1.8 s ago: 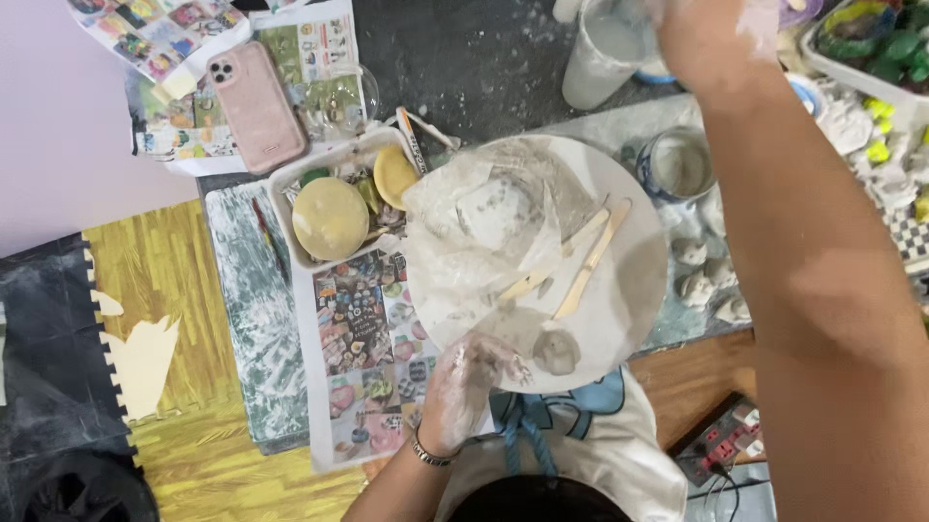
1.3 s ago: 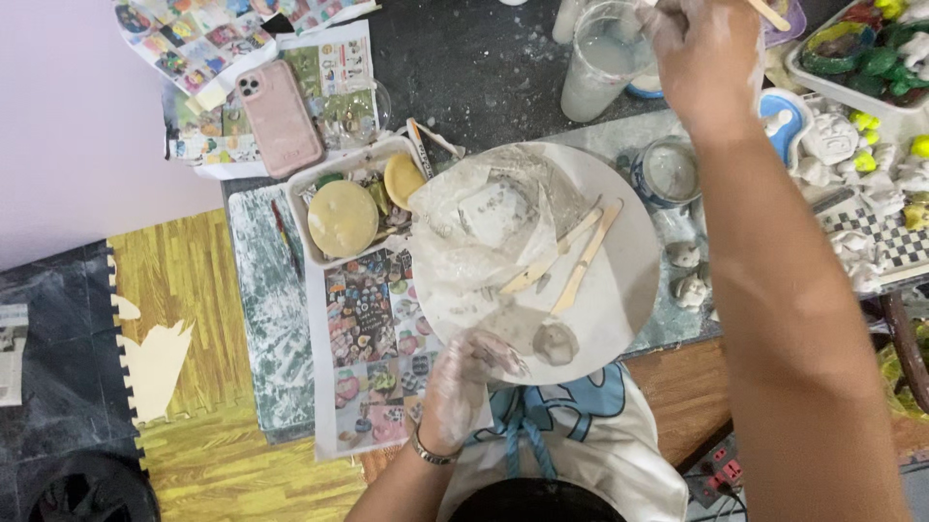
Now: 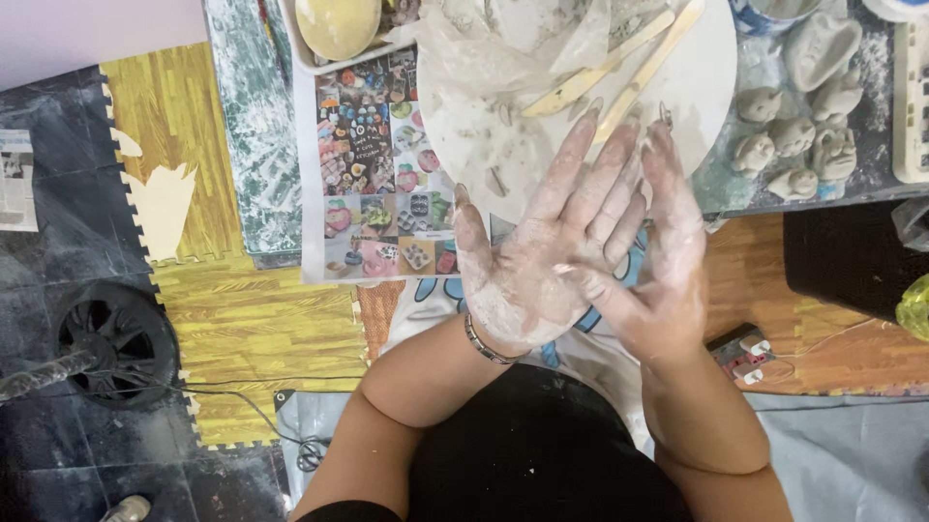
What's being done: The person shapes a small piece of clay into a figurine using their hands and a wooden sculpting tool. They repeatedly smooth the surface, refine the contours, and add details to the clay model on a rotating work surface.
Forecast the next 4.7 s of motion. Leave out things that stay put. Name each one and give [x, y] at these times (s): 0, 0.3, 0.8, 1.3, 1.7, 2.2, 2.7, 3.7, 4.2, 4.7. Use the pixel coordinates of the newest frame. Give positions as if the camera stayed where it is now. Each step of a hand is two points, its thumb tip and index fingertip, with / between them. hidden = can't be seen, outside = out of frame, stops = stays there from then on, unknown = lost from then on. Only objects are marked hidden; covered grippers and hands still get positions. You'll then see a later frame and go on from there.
tiny bit of grey clay: hidden [539, 264] hidden hidden hidden [523, 289] [523, 258] hidden hidden hidden
left hand: [449, 201]/[588, 118] [431, 198]/[566, 112] [428, 216]/[551, 115] [435, 216]/[551, 117] [440, 205]/[532, 122] [442, 189]/[541, 112] [431, 204]/[537, 116] [608, 269]/[601, 227] [606, 265]/[607, 239] [565, 253]/[593, 264]
right hand: [569, 276]/[649, 172] [562, 352]/[597, 267] [559, 371]/[569, 300] [544, 369]/[604, 368] [532, 381]/[567, 373] [544, 393]/[551, 354] [544, 381]/[561, 335] [756, 256]/[646, 190] [731, 241]/[629, 190] [719, 295]/[794, 199]

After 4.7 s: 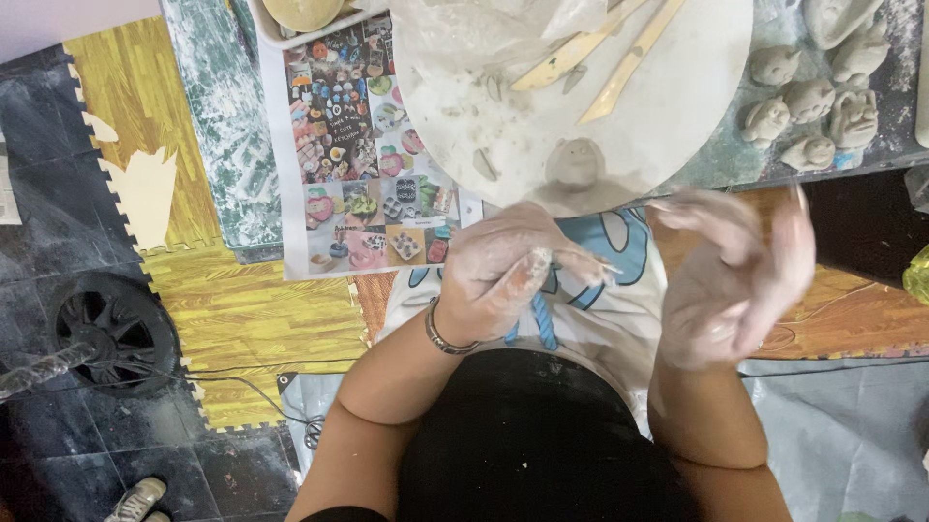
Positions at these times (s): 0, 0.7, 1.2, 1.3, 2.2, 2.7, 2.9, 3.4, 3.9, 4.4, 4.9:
tiny bit of grey clay: hidden hidden hidden hidden hidden hidden [578, 257] [570, 256] [562, 255] [555, 254] [552, 250]
left hand: [549, 258]/[582, 266] [584, 279]/[608, 276] [591, 314]/[612, 295] [588, 325]/[607, 291] [579, 304]/[605, 264] [543, 228]/[581, 240] [558, 260]/[581, 263] [570, 302]/[581, 278] [563, 294]/[578, 275] [538, 262]/[567, 258] [534, 252]/[564, 253]
right hand: [722, 299]/[814, 193] [647, 356]/[745, 234] [623, 343]/[645, 213] [632, 343]/[615, 244] [621, 351]/[609, 305] [573, 323]/[595, 292] [571, 308]/[594, 281] [571, 302]/[594, 281] [572, 292]/[586, 279] [568, 287]/[586, 268] [573, 282]/[586, 261]

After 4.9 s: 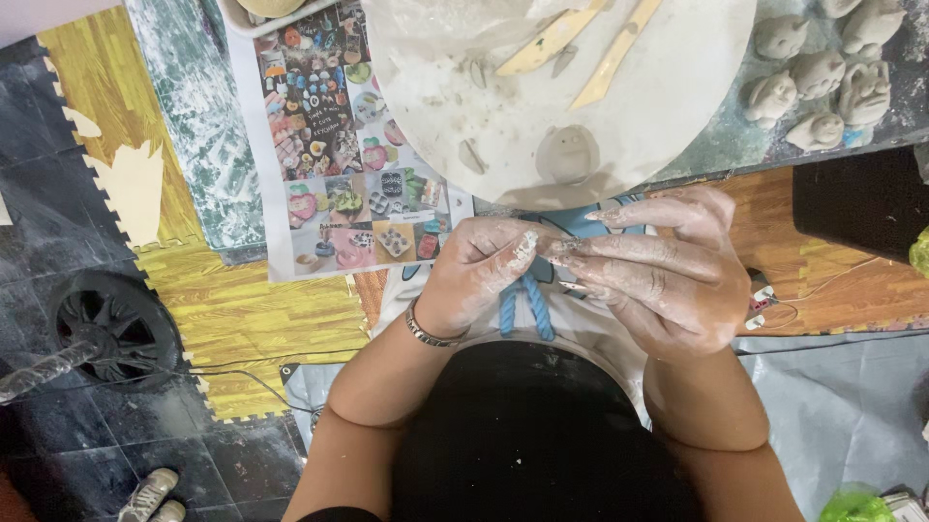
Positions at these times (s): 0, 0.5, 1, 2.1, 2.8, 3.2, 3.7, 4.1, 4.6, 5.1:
tiny bit of grey clay: [546, 246] [560, 231] hidden hidden hidden hidden hidden hidden hidden hidden
left hand: [528, 248]/[560, 246] [495, 229]/[535, 225] [514, 221]/[501, 170] [520, 224]/[504, 178] [523, 224]/[505, 174] [522, 220]/[506, 171] [522, 218]/[508, 172] [522, 217]/[508, 167] [526, 220]/[510, 169] [535, 248]/[514, 171]
right hand: [568, 283]/[581, 261] [569, 276]/[583, 242] [570, 244]/[583, 212] [543, 257]/[562, 194] [566, 282]/[585, 185] [583, 303]/[599, 185] [577, 297]/[583, 201] [573, 291]/[580, 187] [553, 268]/[605, 103] [533, 265]/[627, 109]

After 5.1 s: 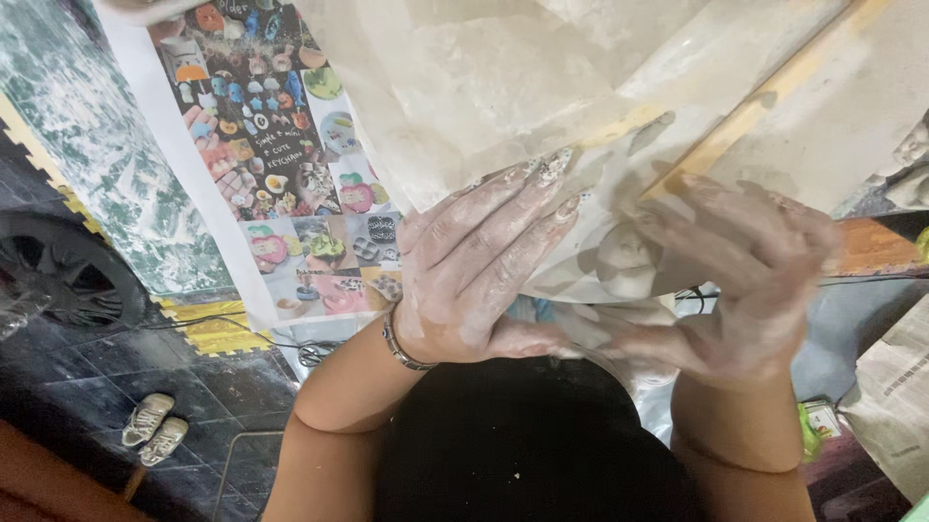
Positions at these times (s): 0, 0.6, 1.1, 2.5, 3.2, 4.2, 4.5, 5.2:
small grey clay figurine: [627, 261] [633, 275] [646, 251] stops
left hand: [586, 345]/[562, 210] [581, 353]/[573, 217] [585, 354]/[579, 219] [593, 340]/[579, 199] [594, 336]/[578, 198] [595, 328]/[578, 196] stops
right hand: [574, 342]/[828, 226] [565, 279]/[748, 305] [564, 321]/[717, 206] [638, 423]/[881, 390] [606, 404]/[849, 419] [672, 413]/outside [656, 406]/outside [671, 423]/outside

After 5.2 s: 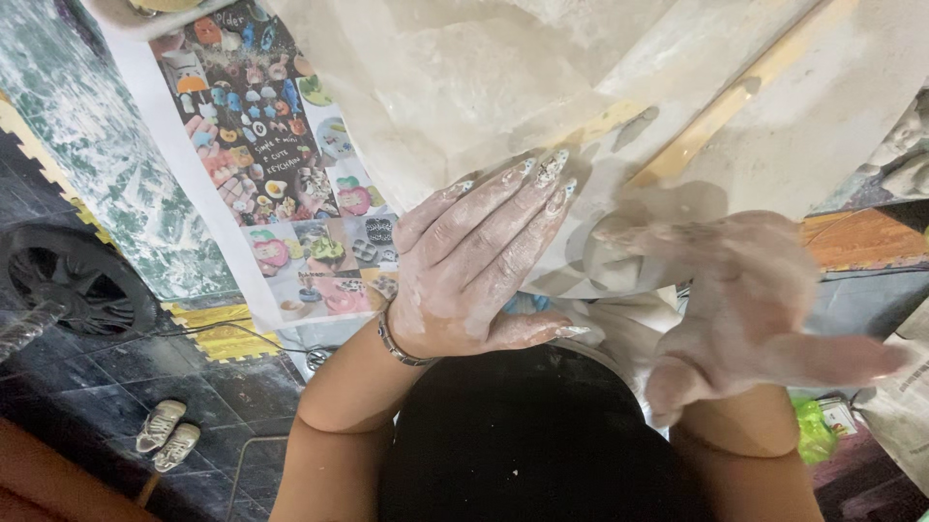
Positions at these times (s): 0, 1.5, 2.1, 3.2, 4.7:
small grey clay figurine: [615, 255] [615, 255] [615, 255] [615, 255] [668, 278]
long wooden sculpting tool: [729, 101] [729, 101] [729, 101] [729, 101] outside
left hand: [585, 327]/[560, 199] [593, 356]/[611, 229] [590, 356]/[630, 260] [601, 365]/[576, 225] [657, 305]/[742, 273]
right hand: [657, 419]/outside [875, 319]/outside [828, 248]/outside [824, 98]/[806, 63] outside

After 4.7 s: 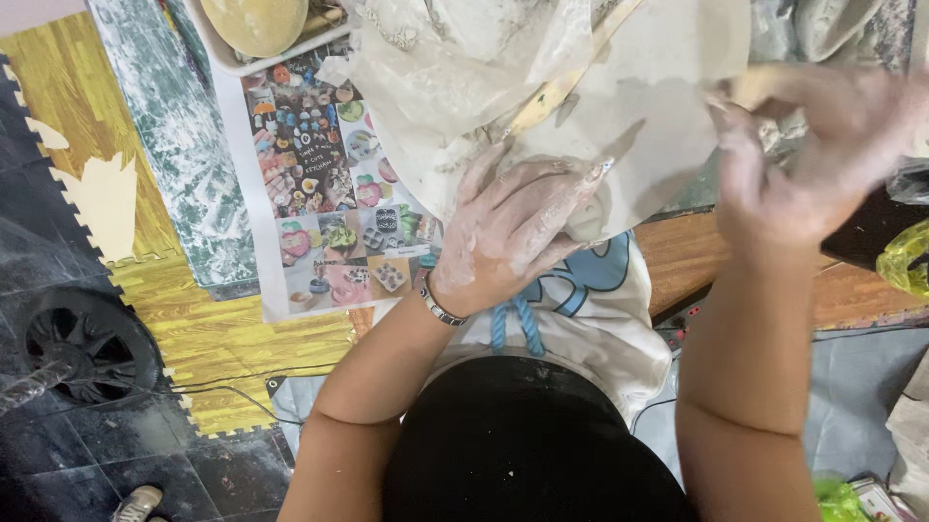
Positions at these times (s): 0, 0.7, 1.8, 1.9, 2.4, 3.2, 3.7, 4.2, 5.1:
small grey clay figurine: [585, 218] [584, 207] [585, 213] [585, 216] [581, 220] [569, 227] stops
long wooden sculpting tool: [777, 84] [748, 304] [724, 266] [718, 274] [716, 274] [720, 252] [705, 249] stops
left hand: [582, 239]/[598, 165] [577, 227]/[575, 168] [583, 243]/[579, 169] [586, 238]/[585, 168] [587, 247]/[580, 187] [564, 251]/[564, 200] [565, 251]/[566, 204] [564, 249]/[565, 203] [558, 250]/[560, 202]
right hand: [721, 112]/[791, 84] [715, 259]/[664, 216] [648, 233]/[653, 224] [639, 232]/[645, 227] [643, 239]/[650, 234] [638, 214]/[646, 231] [620, 207]/[627, 222] [619, 207]/[624, 223] [622, 210]/[623, 231]

